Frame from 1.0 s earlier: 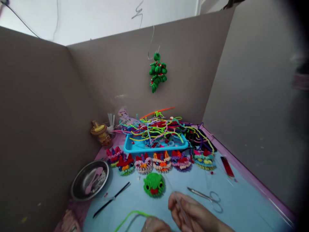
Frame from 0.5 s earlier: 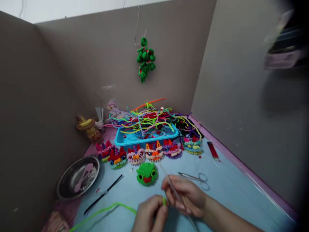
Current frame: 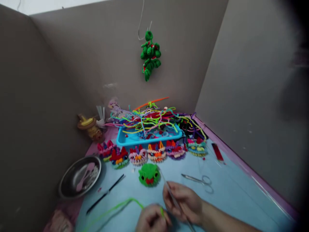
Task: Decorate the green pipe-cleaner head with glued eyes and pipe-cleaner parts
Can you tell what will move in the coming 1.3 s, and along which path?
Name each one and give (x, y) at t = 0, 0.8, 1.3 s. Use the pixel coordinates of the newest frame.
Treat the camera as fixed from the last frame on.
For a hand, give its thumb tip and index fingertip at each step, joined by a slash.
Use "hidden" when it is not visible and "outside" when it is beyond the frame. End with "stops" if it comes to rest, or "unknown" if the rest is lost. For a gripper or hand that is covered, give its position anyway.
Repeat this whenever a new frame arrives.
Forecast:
lime green pipe cleaner: (124, 203) (100, 218) (97, 219)
thin translucent stick: (177, 203) (187, 229) (183, 224)
left hand: (163, 216)/(167, 221) (158, 209)/(161, 207) (152, 206)/(153, 208)
right hand: (172, 196)/(167, 200) (168, 197)/(158, 193) (167, 204)/(154, 197)

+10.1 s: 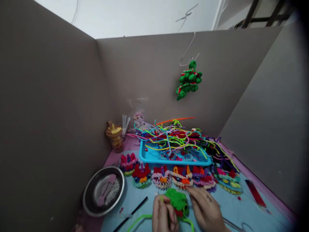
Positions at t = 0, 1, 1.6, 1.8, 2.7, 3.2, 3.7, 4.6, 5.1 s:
lime green pipe cleaner: (144, 217) (171, 225) (172, 225) (173, 225) (160, 219) (165, 224) (168, 218) (163, 216) (162, 213)
left hand: (162, 199)/(170, 203) outside outside outside outside outside outside outside outside
right hand: (194, 198)/(187, 189) outside/(205, 229) outside outside outside outside outside outside outside

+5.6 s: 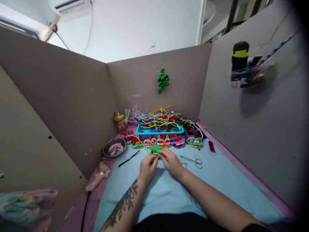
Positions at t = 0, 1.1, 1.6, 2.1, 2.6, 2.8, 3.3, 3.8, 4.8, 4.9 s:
right hand: (160, 155)/(156, 154) (161, 156)/(158, 156) (162, 158)/(159, 158) stops

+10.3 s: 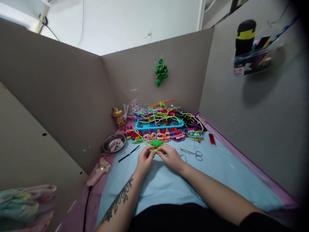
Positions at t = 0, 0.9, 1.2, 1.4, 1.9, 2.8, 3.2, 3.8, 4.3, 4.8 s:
right hand: (158, 152)/(157, 153) (159, 151)/(159, 154) (158, 151)/(158, 154) (158, 151)/(158, 153) (159, 150)/(157, 151) (158, 152)/(155, 152) (159, 150)/(157, 152) (181, 132)/(179, 134) (156, 152)/(154, 151) (157, 150)/(157, 151)

